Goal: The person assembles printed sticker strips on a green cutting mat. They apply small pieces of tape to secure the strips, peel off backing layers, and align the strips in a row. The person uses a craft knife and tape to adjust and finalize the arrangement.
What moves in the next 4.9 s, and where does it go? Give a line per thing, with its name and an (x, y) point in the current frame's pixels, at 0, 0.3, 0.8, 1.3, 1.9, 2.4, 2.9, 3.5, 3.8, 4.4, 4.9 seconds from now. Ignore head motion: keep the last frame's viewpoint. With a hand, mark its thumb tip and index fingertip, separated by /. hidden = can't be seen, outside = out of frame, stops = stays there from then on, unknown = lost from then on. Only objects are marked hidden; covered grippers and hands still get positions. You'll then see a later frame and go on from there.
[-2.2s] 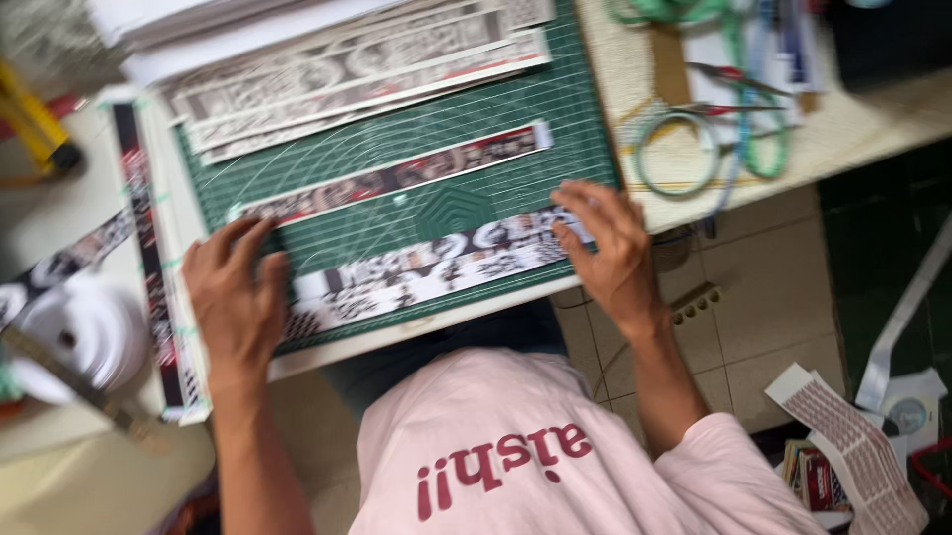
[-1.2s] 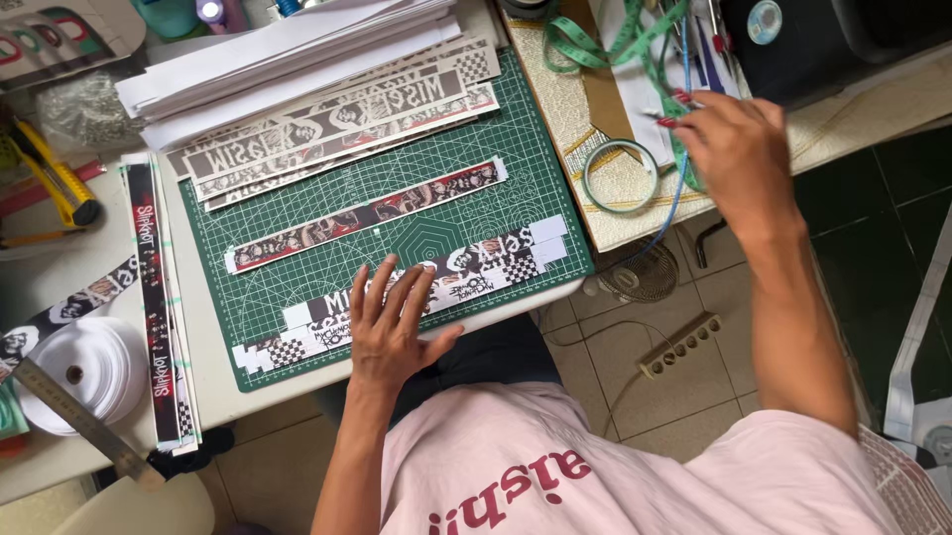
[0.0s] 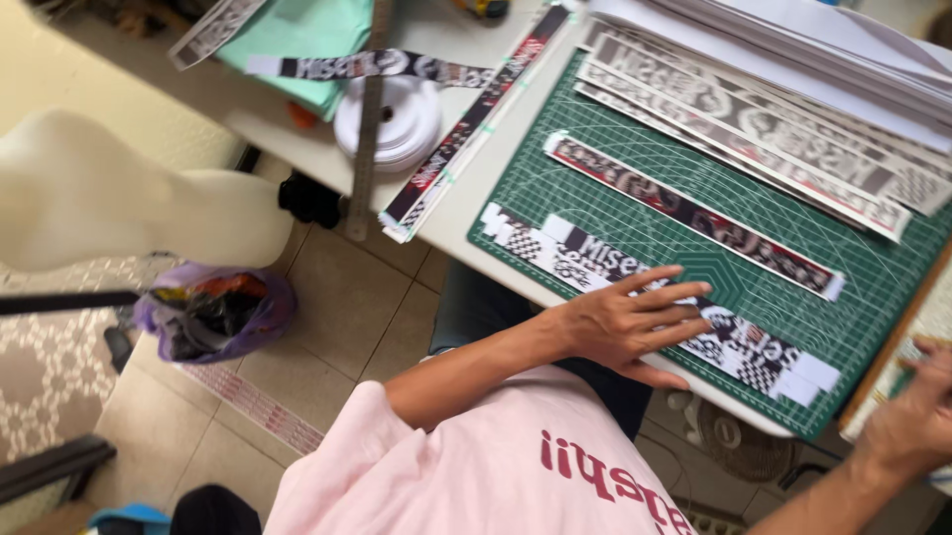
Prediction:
green tape roll: (945, 388) (945, 388) (945, 388) (945, 388) (945, 388) outside (835, 458) (731, 456) (713, 452) (690, 441) (677, 461)
left hand: (685, 386)/(705, 322) (684, 391)/(703, 325) (684, 393)/(703, 328) (707, 383)/(731, 316) (717, 372)/(742, 316) (718, 382)/(743, 333) (802, 514)/(867, 429) outside/(800, 460) outside/(789, 465) (702, 522)/(767, 457) outside/(732, 467)
right hand: (937, 373)/(911, 361) (908, 376)/(884, 360) (904, 350)/(884, 335) outside outside outside (807, 524)/(813, 516) outside/(824, 517) (757, 503)/(787, 486) (738, 488)/(750, 481) (723, 480)/(734, 481)

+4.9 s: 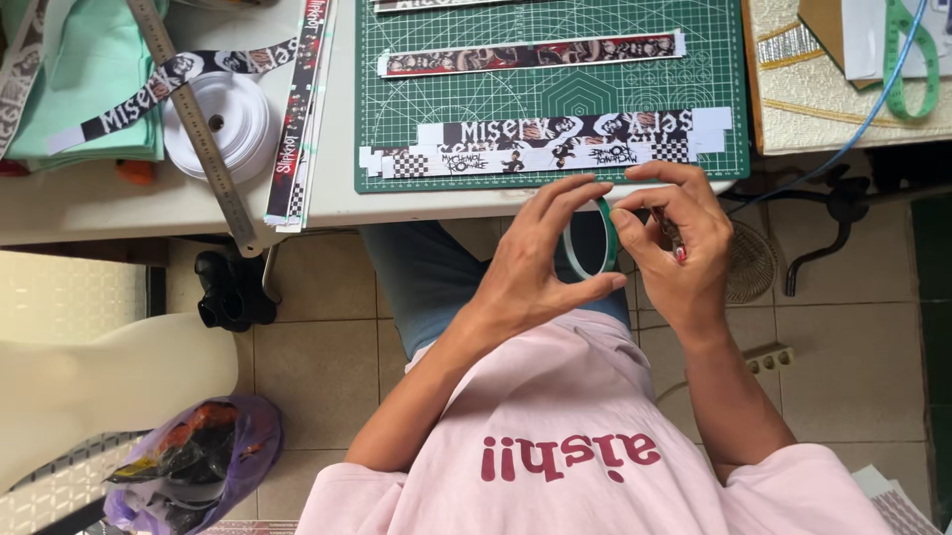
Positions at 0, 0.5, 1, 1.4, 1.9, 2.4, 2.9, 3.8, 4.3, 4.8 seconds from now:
red-handled thread snips: (671, 235) (674, 222) (672, 217) (662, 227) (660, 243) (677, 227) (604, 255) (625, 254) (612, 250) (578, 254)
green tape roll: (591, 238) (598, 252) (581, 278) (577, 283) (564, 327) (547, 304) (535, 299) (527, 291) (518, 291) (525, 302)
left hand: (620, 285)/(604, 187) (619, 303)/(610, 205) (607, 287)/(602, 190) (604, 285)/(599, 194) (589, 343)/(602, 249) (559, 316)/(577, 221) (552, 311)/(567, 215) (538, 301)/(550, 204) (532, 301)/(539, 206) (545, 316)/(560, 217)
right hand: (617, 213)/(623, 205) (621, 204)/(626, 202) (614, 202)/(621, 195) (607, 203)/(614, 195) (612, 252)/(607, 250) (682, 225)/(645, 211) (618, 247)/(588, 262) (626, 221)/(608, 268) (619, 225)/(579, 243) (588, 245)/(578, 271)

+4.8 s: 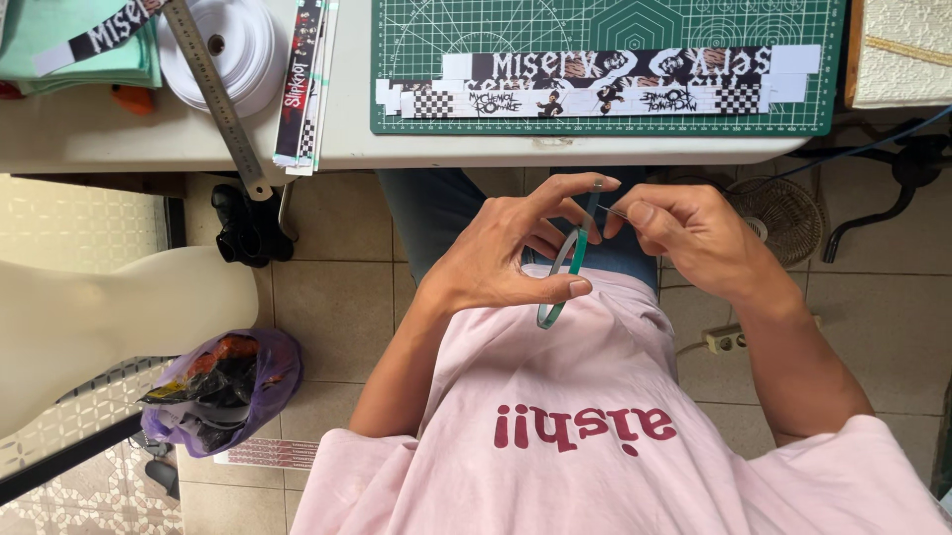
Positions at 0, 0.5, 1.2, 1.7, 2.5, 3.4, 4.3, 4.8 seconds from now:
red-handled thread snips: (619, 215) (608, 220) (604, 222) (616, 225) (678, 227) (934, 28) hidden hidden
green tape roll: (561, 278) (566, 276) (566, 278) (569, 275) (669, 77) outside outside outside
small piece of translucent green tape: hidden hidden hidden (596, 197) (630, 81) hidden (522, 55) (528, 66)
left hand: (581, 293)/(607, 175) (582, 295)/(607, 181) (586, 300)/(608, 185) (587, 296)/(604, 172) (655, 183)/(633, 39) (592, 115)/(559, 29) (570, 121)/(515, 30) (570, 117)/(524, 20)
right hand: (633, 207)/(615, 234) (619, 219)/(602, 238) (617, 223)/(605, 237) (636, 221)/(625, 234) (622, 231)/(634, 205) (892, 37)/(914, 11) (832, 38)/(839, 15) (575, 61)/(587, 24)

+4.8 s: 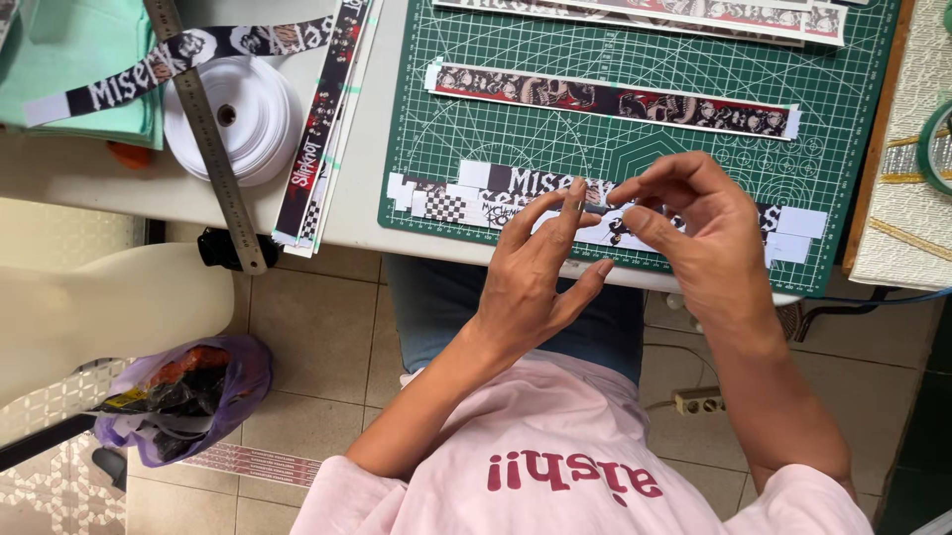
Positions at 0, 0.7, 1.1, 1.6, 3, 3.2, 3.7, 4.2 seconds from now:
small piece of translucent green tape: (571, 213) (591, 216) (578, 215) (548, 149) (431, 62) stops
left hand: (605, 261)/(577, 181) (534, 200)/(531, 175) (568, 228)/(559, 213) (483, 179)/(478, 180) (392, 115)/(436, 107) (393, 118)/(437, 108) stops
right hand: (621, 216)/(641, 183) (607, 221)/(649, 194) (596, 220)/(635, 197) (556, 158)/(561, 130) (433, 62)/(425, 33) (433, 60)/(423, 34) (434, 57)/(424, 30) (434, 65)/(421, 27)

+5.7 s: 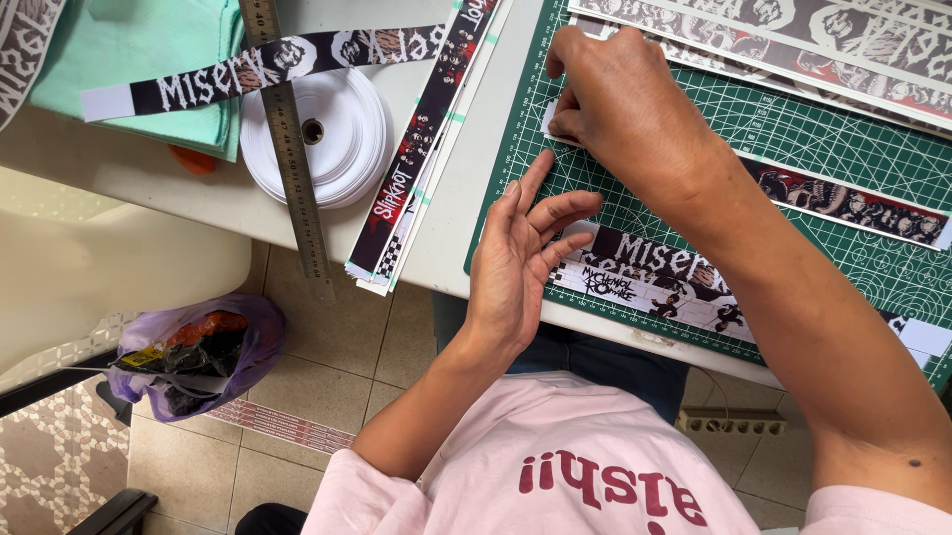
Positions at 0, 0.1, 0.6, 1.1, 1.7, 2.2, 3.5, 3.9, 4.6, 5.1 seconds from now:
left hand: (511, 186)/(550, 157) (510, 189)/(549, 156) (510, 191)/(549, 161) (509, 190)/(548, 159) (508, 192)/(548, 157) (512, 197)/(555, 162) (541, 111)/(534, 105) (546, 122)/(535, 107) stops
right hand: (553, 108)/(557, 71) (552, 110)/(557, 77) (551, 112)/(560, 92) (548, 113)/(561, 97) (571, 117)/(563, 92) (604, 160)/(559, 121) (574, 146)/(563, 129) (560, 127)/(566, 112) (555, 130)/(564, 117) (556, 131)/(567, 122)

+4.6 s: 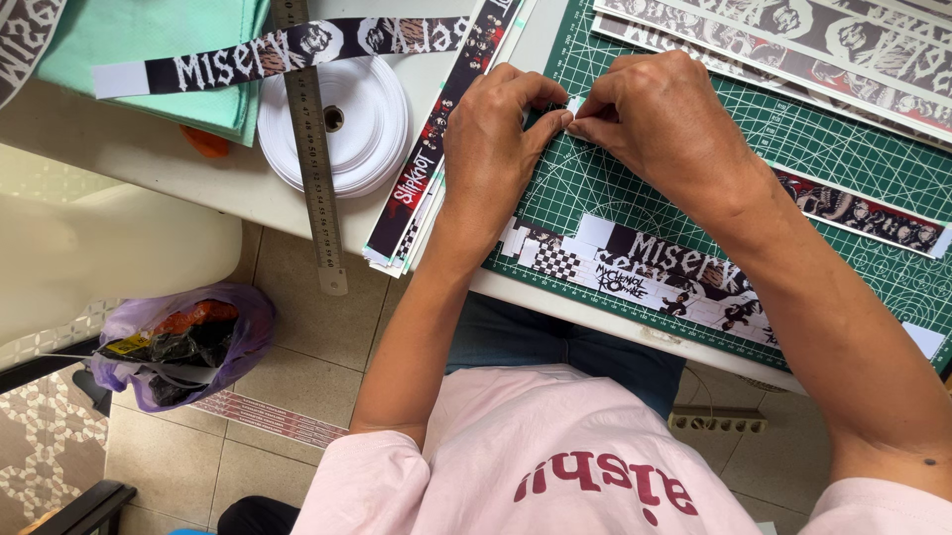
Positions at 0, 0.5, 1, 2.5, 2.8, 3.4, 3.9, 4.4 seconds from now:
small piece of translucent green tape: (574, 108) (574, 108) (575, 106) hidden hidden (607, 91) stops
left hand: (572, 115)/(563, 98) (571, 115)/(562, 97) (573, 114)/(563, 97) (657, 222)/(601, 130) (675, 182)/(631, 129) (786, 392)/(816, 313) (789, 415)/(832, 316) (782, 410)/(822, 314)
right hand: (574, 121)/(584, 109) (575, 122)/(587, 114) (573, 123)/(585, 112) (826, 415)/(830, 395) (797, 439)/(808, 419) (792, 450)/(801, 429) outside outside

